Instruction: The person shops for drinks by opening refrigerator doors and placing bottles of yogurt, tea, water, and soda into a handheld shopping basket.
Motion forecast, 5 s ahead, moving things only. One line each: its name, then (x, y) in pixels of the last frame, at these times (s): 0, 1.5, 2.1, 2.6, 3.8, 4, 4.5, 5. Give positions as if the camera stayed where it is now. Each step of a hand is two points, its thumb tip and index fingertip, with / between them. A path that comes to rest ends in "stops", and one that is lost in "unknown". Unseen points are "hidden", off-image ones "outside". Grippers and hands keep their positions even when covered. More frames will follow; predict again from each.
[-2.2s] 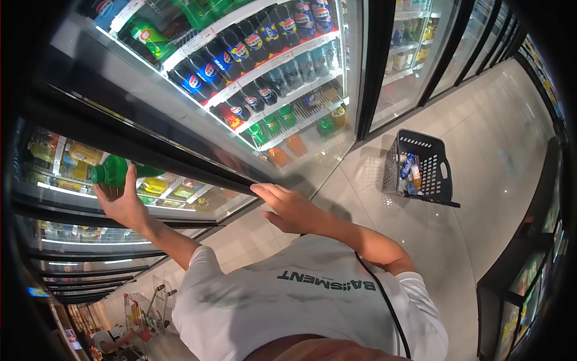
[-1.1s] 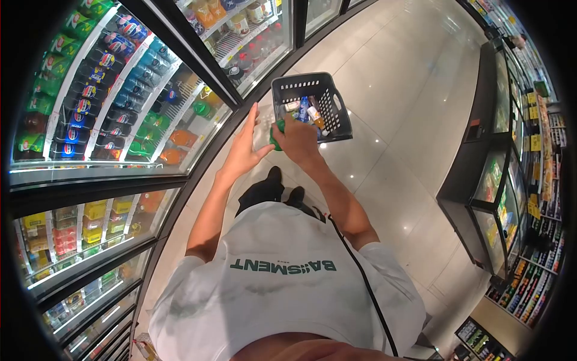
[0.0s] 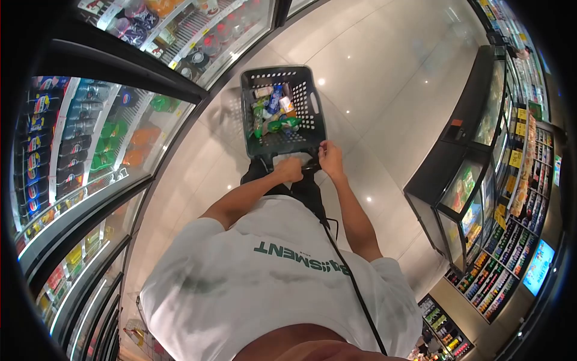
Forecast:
dark plastic shopping basket: (281, 113) (292, 88) (313, 78) (355, 70) (408, 42) (411, 35) (420, 25) (429, 21)
left hand: (297, 175)/(294, 170) (368, 104)/(360, 103) (381, 75)/(380, 77) (407, 54)/(409, 58) (437, 26)/(438, 27) (438, 20)/(439, 22) (444, 15)/(444, 17) (442, 6)/(443, 8)
right hand: (321, 147)/(322, 144) (406, 173)/(405, 176) (432, 134)/(430, 134) (440, 112)/(440, 113) (464, 39)/(464, 40) (464, 38)/(464, 39) (471, 41)/(471, 43) (465, 12)/(465, 12)

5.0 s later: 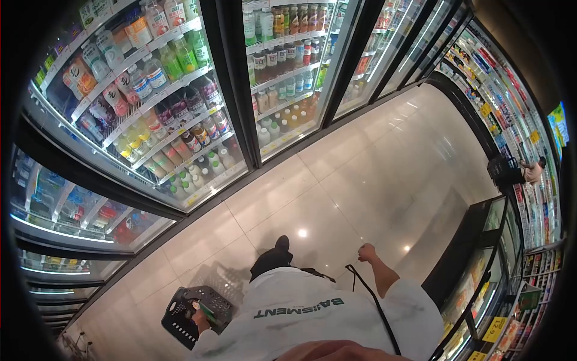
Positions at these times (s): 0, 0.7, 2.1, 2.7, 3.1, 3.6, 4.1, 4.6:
dark plastic shopping basket: (198, 316) (229, 281) (355, 209) (369, 199) (371, 200) (366, 209) (344, 227) (339, 225)
left hand: (198, 307)/(201, 309) (238, 278)/(241, 281) (380, 205)/(376, 211) (390, 199)/(386, 205) (394, 197)/(390, 202) (393, 196)/(391, 202) (353, 244)/(351, 253) (332, 257)/(330, 262)
right hand: (359, 251)/(359, 251) (345, 173)/(345, 174) (413, 160)/(411, 158) (429, 161)/(431, 160) (412, 147)/(410, 148) (418, 148)/(418, 150) (389, 159)/(385, 158) (319, 226)/(315, 227)

